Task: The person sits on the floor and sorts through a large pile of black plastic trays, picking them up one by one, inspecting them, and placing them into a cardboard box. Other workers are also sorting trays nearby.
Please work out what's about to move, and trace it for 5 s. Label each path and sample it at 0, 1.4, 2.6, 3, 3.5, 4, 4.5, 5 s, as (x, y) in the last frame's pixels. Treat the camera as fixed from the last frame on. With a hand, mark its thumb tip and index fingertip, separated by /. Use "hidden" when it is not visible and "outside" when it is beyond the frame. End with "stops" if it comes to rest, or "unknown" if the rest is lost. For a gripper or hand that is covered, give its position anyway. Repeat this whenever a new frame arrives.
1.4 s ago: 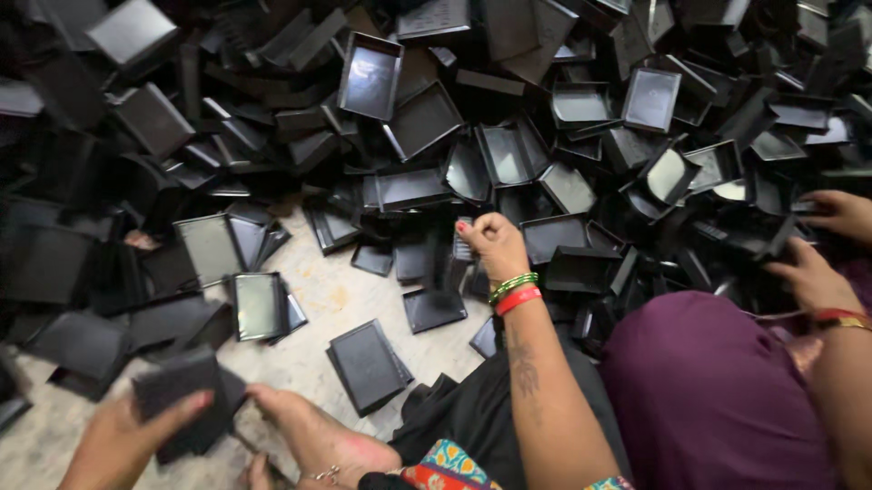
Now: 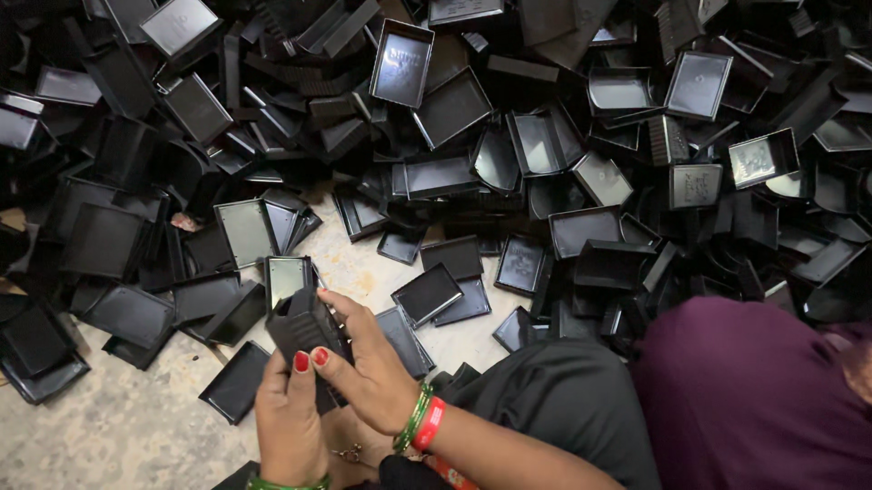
black plastic tray: (300, 343) (373, 383) (436, 380) stops
black ribbed plastic tray: (319, 333) (381, 378) (436, 380) stops
shallow black plastic tray: (237, 381) (237, 381) (235, 414) (199, 439) (283, 351) (321, 353) (330, 355) (389, 347)
black ribbed plastic tray: hidden hidden (381, 311) (362, 321) (328, 359) (334, 353) (332, 354) (389, 347)
left hand: (306, 358)/(312, 337) (382, 341)/(354, 348) (255, 376)/(211, 371) (204, 375)/(169, 373) (296, 326)/(268, 318) (331, 351)/(303, 320) (313, 329)/(317, 323) (374, 342)/(353, 362)
right hand: (320, 357)/(331, 292) (401, 340)/(413, 311) (393, 304)/(385, 283) (372, 312)/(360, 294) (342, 336)/(329, 318) (346, 324)/(325, 296) (353, 326)/(337, 312) (390, 326)/(426, 323)

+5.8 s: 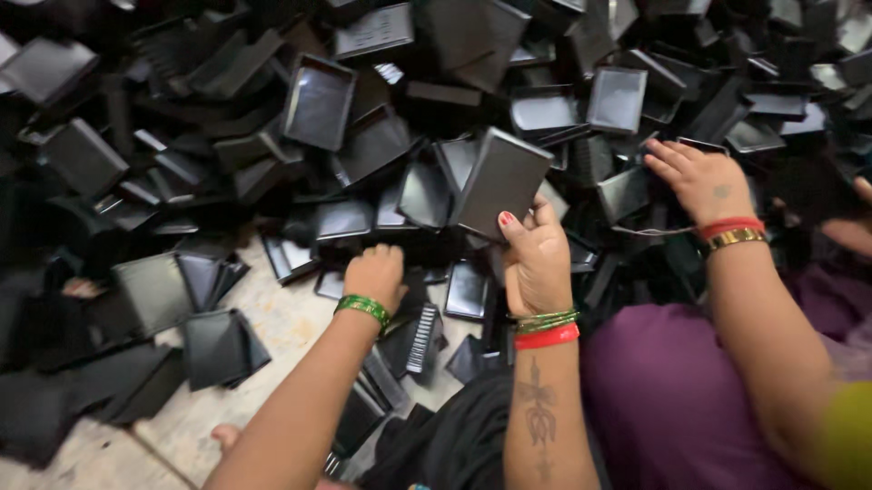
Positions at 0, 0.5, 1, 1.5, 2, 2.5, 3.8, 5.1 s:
flat black plastic tray: (500, 184) (533, 201) (382, 250) (278, 330) (261, 370) (314, 398) hidden hidden
black ribbed plastic tray: hidden (399, 197) (304, 293) (258, 356) (254, 370) (318, 395) hidden hidden
glossy black plastic tray: (214, 348) (214, 348) (214, 348) (214, 348) (214, 348) (214, 348) outside (207, 408)
black ribbed plastic tray: hidden hidden hidden hidden hidden hidden (344, 443) (252, 371)
left hand: (404, 293)/(393, 263) (386, 204)/(391, 224) (270, 273)/(266, 260) (229, 328)/(254, 322) (234, 351)/(248, 317) (284, 400)/(299, 397) (138, 485)/(137, 460) (251, 402)/(197, 347)
right hand: (502, 219)/(514, 187) (554, 214)/(517, 192) (378, 246)/(364, 246) (264, 339)/(264, 323) (262, 364)/(276, 307) (319, 377)/(322, 337) (353, 430)/(379, 394) (261, 403)/(275, 356)

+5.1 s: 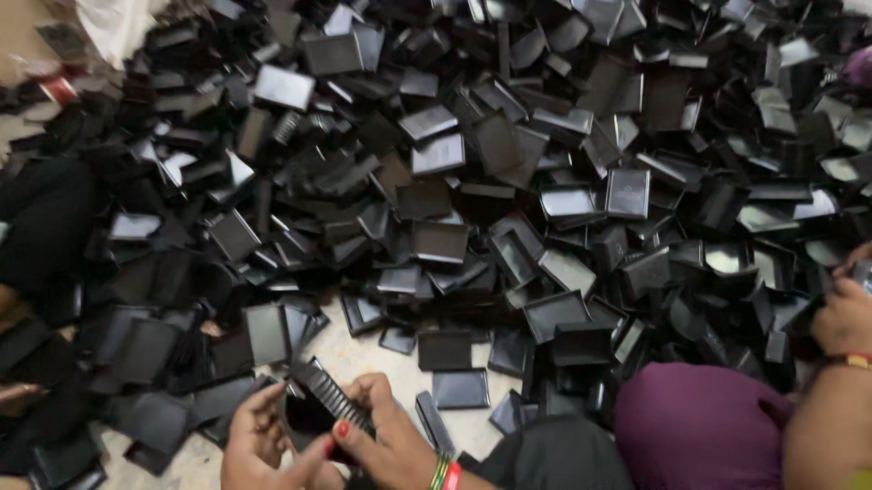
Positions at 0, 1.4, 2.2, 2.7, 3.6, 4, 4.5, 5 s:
glossy black plastic tray: (305, 419) (332, 401) (313, 421) (310, 429) outside hidden hidden hidden
black ribbed plastic tray: (334, 400) (338, 405) (313, 425) (305, 434) outside hidden hidden hidden
closed glossy black plastic case: hidden hidden hidden hidden (447, 385) (459, 371) (400, 421) (390, 417)
left hand: (324, 435)/(288, 383) (298, 384)/(323, 376) (223, 389)/(308, 373) (228, 395)/(290, 394) outside (396, 427)/(370, 429) (368, 467)/(356, 412) (310, 468)/(309, 440)
right hand: (339, 427)/(351, 390) (337, 426)/(342, 367) (325, 460)/(316, 393) (315, 465)/(310, 401) (446, 381)/(450, 371) (458, 359)/(447, 365) (399, 427)/(414, 394) (388, 423)/(404, 394)

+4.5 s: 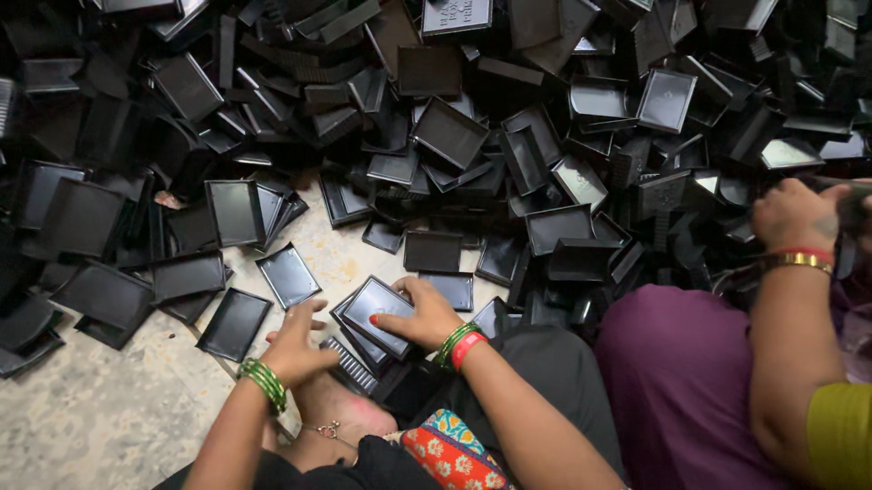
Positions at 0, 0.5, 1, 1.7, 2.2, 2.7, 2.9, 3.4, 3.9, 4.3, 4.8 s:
closed glossy black plastic case: (379, 316) (369, 311) (356, 302) (377, 299) (339, 288) (315, 254) outside hidden hidden hidden hidden
stack of black plastic cases: hidden hidden (395, 321) (458, 263) (380, 315) (360, 287) (104, 340) hidden hidden hidden hidden
left hand: (343, 355)/(332, 303) (284, 351)/(283, 326) (348, 305)/(341, 328) (360, 308)/(367, 311) (358, 306)/(383, 306) (332, 284)/(366, 276) (34, 363)/(103, 320) unknown
right hand: (377, 322)/(394, 292) (367, 317)/(384, 291) (396, 277)/(392, 271) (454, 255)/(449, 251) (389, 294)/(374, 306) (365, 271)/(347, 279) (109, 313)/(93, 328) unknown

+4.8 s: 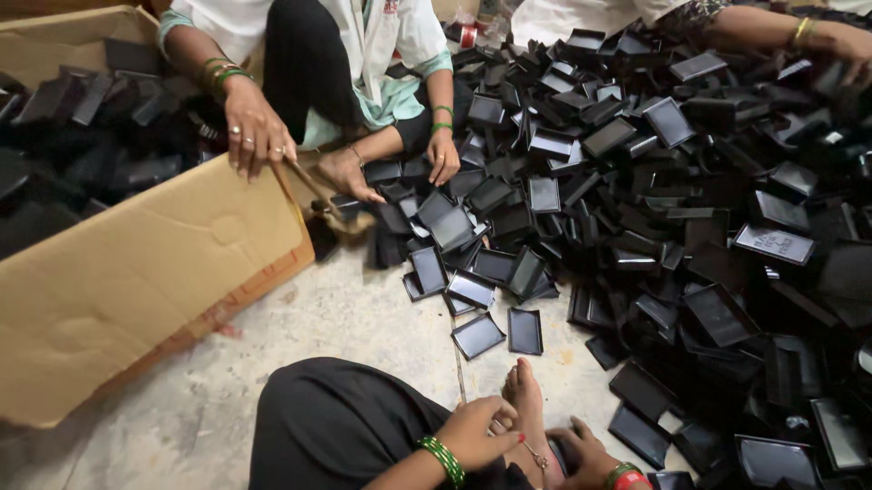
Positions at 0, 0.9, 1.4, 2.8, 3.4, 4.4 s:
closed black plastic case: (561, 455) (299, 233) hidden hidden hidden hidden
black ribbed plastic tray: hidden hidden hidden (576, 380) (538, 400) (622, 417)
glossy black plastic tray: (719, 320) (719, 320) (719, 320) (719, 320) (703, 310) (667, 431)
left hand: (511, 440)/(503, 421) (307, 256)/(310, 256) unknown
right hand: outside/(533, 418) (444, 353)/(450, 310) (576, 463)/(579, 430) (625, 399)/(627, 372) (669, 322)/(728, 301) (743, 434)/(727, 391)

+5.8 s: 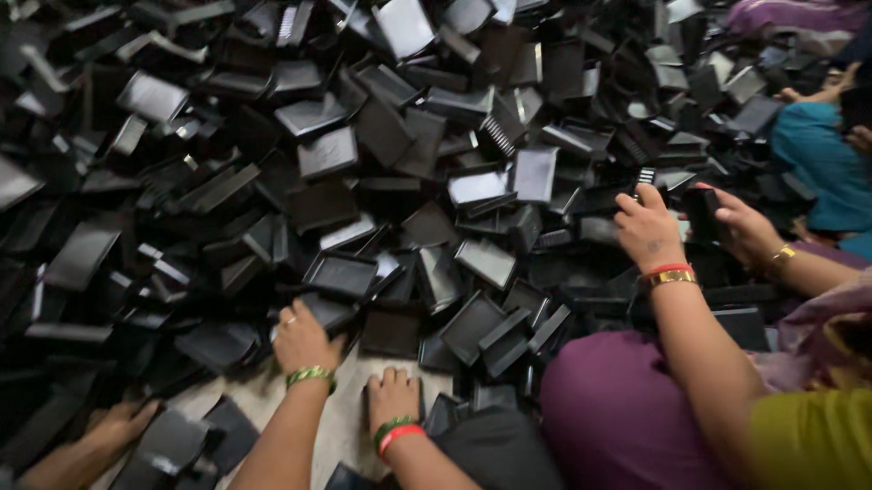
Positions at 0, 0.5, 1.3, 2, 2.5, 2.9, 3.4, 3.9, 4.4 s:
shallow black plastic tray: (392, 406) (381, 412) (343, 392) (321, 381) (310, 420) (303, 428) (301, 439) (324, 445) (356, 486)
black ribbed plastic tray: (324, 316) (290, 318) (291, 346) (314, 408) (305, 424) (301, 430) (299, 439) (321, 445) (357, 485)
left hand: (344, 336)/(294, 295) (334, 343)/(298, 290) (316, 341)/(256, 330) (315, 390)/(322, 380) (293, 422)/(305, 395) (292, 427)/(304, 401) (280, 415)/(302, 412) (291, 415)/(273, 419) (345, 459)/(323, 466)
right hand: (542, 267)/(532, 235) (736, 171)/(684, 180) (636, 209)/(594, 191) (307, 378)/(319, 363) (294, 417)/(288, 365) (284, 433)/(283, 371) (292, 438)/(290, 391) (312, 387)/(327, 403) (339, 448)/(366, 434)

